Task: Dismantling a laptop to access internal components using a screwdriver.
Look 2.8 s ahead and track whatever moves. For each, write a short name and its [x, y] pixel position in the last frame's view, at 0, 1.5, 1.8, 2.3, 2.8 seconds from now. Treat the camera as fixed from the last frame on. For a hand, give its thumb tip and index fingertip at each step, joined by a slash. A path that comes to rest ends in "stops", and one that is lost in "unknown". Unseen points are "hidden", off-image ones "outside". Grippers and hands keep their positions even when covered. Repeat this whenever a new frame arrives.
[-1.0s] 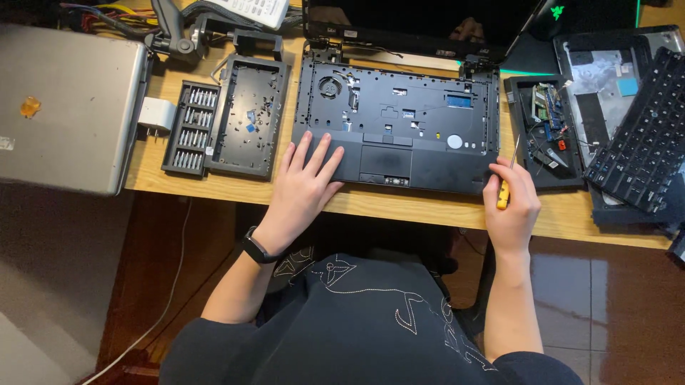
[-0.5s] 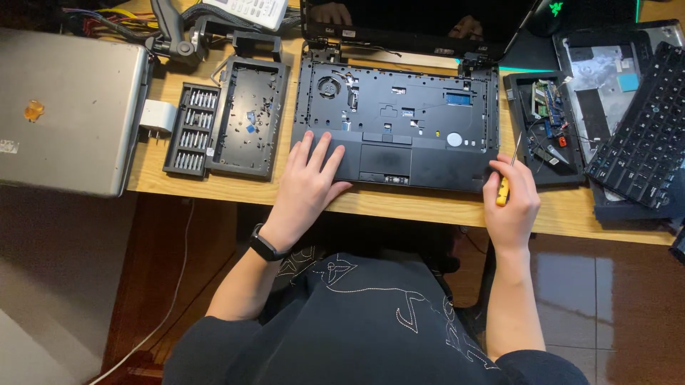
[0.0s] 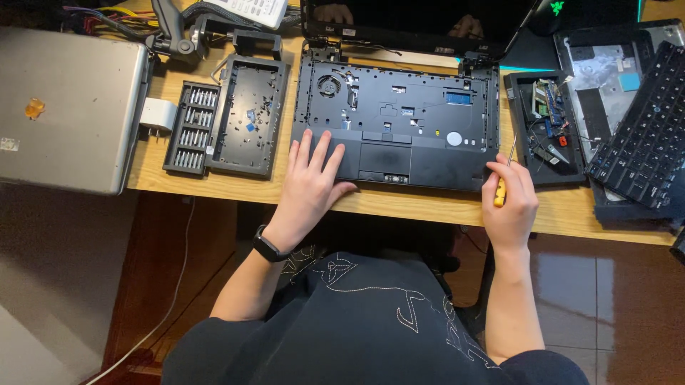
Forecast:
yellow-handled screwdriver: [501, 188] [501, 171] [500, 174] [500, 187] [500, 187]
left hand: [351, 186]/[340, 147] [379, 188]/[393, 163] [389, 184]/[401, 155] stops
right hand: [494, 175]/[493, 164] [494, 168]/[505, 152] [492, 176]/[500, 155] [577, 185]/[582, 171] [633, 198]/[670, 201]

